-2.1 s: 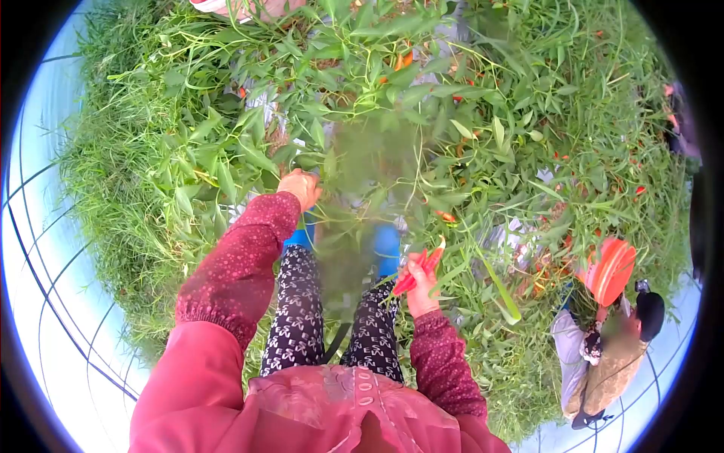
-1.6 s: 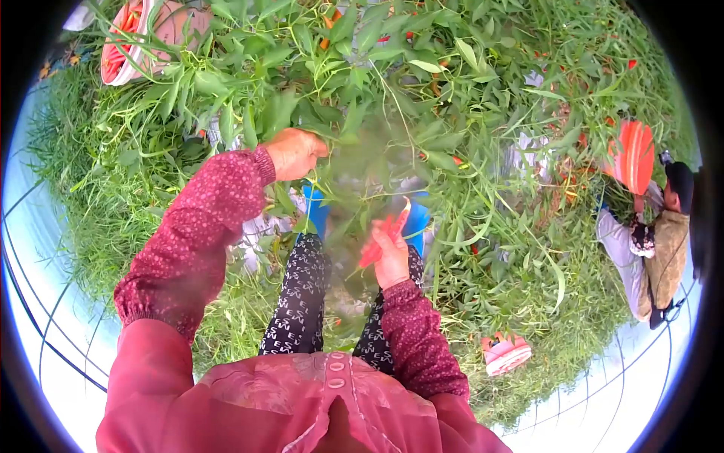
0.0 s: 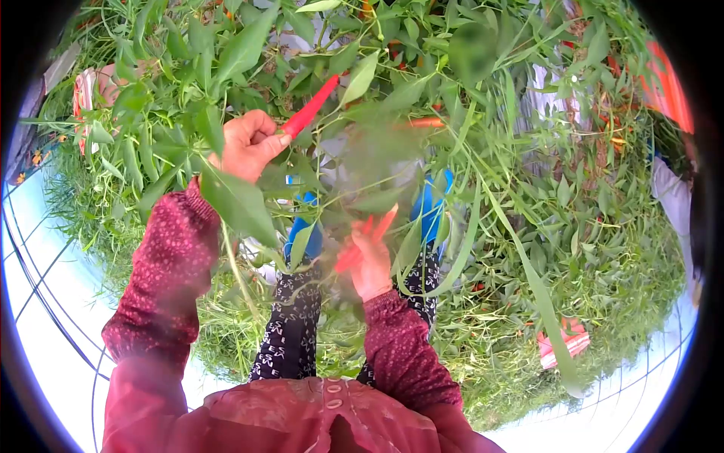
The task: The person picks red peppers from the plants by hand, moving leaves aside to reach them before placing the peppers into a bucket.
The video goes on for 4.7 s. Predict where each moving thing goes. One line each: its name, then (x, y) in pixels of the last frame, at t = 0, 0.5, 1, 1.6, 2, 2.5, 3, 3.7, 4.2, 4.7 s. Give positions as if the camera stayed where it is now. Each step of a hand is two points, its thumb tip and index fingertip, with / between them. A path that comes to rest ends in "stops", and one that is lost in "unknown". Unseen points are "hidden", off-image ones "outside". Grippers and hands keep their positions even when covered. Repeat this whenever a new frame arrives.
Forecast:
bunch of red peppers: (364, 240) (379, 226) (363, 243) (348, 248) (342, 243) (348, 244) (359, 249) (402, 184) (321, 138) (327, 249)
leafy sprig with unripe peppers: hidden hidden hidden hidden hidden hidden (310, 199) (234, 135) (235, 173) (286, 219)
left hand: (288, 142)/(280, 145) (359, 247)/(350, 235) (297, 118)/(301, 107) (366, 130)/(365, 118) (359, 139)/(364, 114) (366, 123)/(375, 103) (305, 208)/(312, 189) (192, 104)/(212, 110) (233, 137)/(246, 130) (284, 229)/(304, 206)
right hand: (357, 234)/(355, 225) (366, 233)/(360, 214) (369, 263)/(356, 224) (354, 268)/(341, 237) (346, 264)/(333, 238) (348, 264)/(337, 238) (357, 269)/(349, 238) (386, 192)/(388, 172) (298, 160)/(306, 126) (312, 259)/(318, 231)

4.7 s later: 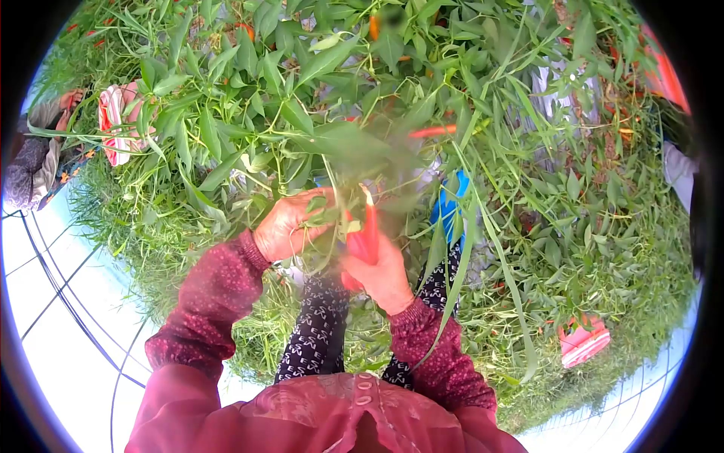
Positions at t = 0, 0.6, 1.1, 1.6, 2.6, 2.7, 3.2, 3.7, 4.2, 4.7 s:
bunch of red peppers: (362, 241) (371, 175) (369, 176) (385, 189) (406, 263) (401, 272) (421, 257) (475, 250) (533, 286) (485, 279)
red pepper: hidden (354, 118) (362, 115) (322, 143) hidden hidden hidden hidden hidden hidden
left hand: (324, 224)/(342, 204) (354, 258)/(369, 242) (334, 126)/(354, 119) (334, 198)/(347, 183) (432, 257)/(429, 250) (448, 228)/(441, 222) (460, 130)/(452, 120) (489, 178)/(487, 169) (456, 258)/(462, 245) (472, 292)/(472, 276)
right hand: (349, 251)/(354, 226) (359, 192)/(365, 178) (363, 197)/(369, 187) (375, 206)/(380, 193) (388, 271)/(396, 242) (399, 270)/(401, 248) (420, 252)/(419, 237) (480, 248)/(475, 234) (535, 289)/(530, 267) (483, 293)/(473, 271)

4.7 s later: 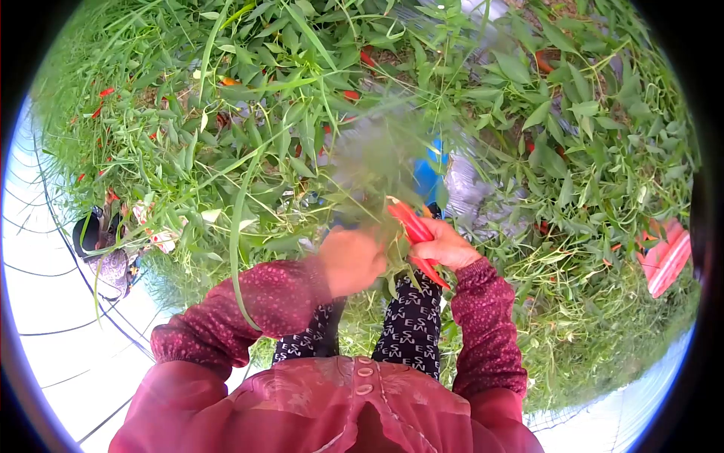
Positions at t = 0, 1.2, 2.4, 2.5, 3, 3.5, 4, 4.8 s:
bunch of red peppers: (416, 236) (424, 223) (410, 218) (392, 230) (361, 248) (358, 244) (347, 237) (341, 236)
red pepper: (368, 58) (372, 48) (311, 200) (322, 249) hidden hidden hidden hidden
left hand: (381, 257)/(378, 240) (354, 74)/(348, 54) (368, 206)/(373, 175) (370, 198)/(376, 182) (365, 225)/(358, 194) (358, 219)/(353, 197) (306, 120)/(306, 117) (309, 131)/(313, 124)
right hand: (413, 253)/(400, 232) (412, 226)/(413, 194) (403, 228)/(401, 194) (390, 242)/(389, 208) (359, 249)/(356, 225) (355, 252)/(347, 226) (350, 252)/(333, 226) (344, 252)/(326, 233)

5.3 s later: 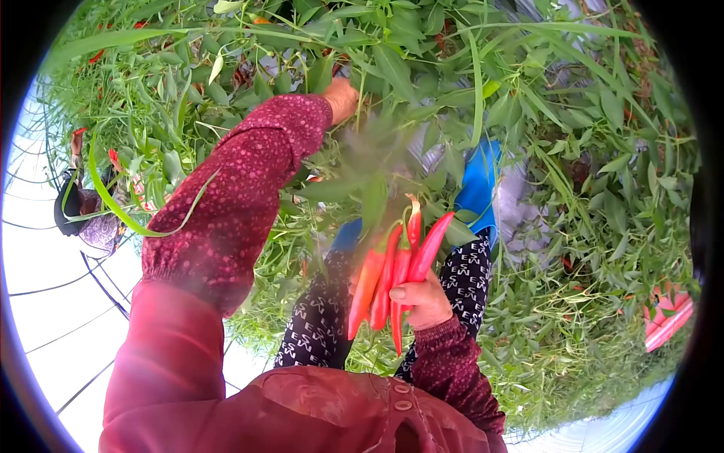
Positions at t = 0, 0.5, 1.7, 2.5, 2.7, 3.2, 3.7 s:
bunch of red peppers: (393, 270) (397, 269) (397, 264) (385, 259) stops
red pepper: hidden hidden (323, 115) (307, 144) (295, 151) (323, 142) (322, 164)
red pepper: hidden hidden hidden (320, 95) (324, 100) (337, 134) (335, 151)
left hand: (362, 110)/(364, 101) (339, 102)/(344, 97) (317, 108)/(319, 103) (314, 85)/(314, 79) (316, 77)/(321, 71) (345, 93)/(347, 90) (349, 111)/(349, 104)
right hand: (399, 296)/(369, 258) (401, 292)/(373, 254) (400, 287)/(372, 249) (387, 282)/(367, 245) (384, 279)/(365, 244) (387, 281)/(365, 248) (382, 282)/(362, 245)

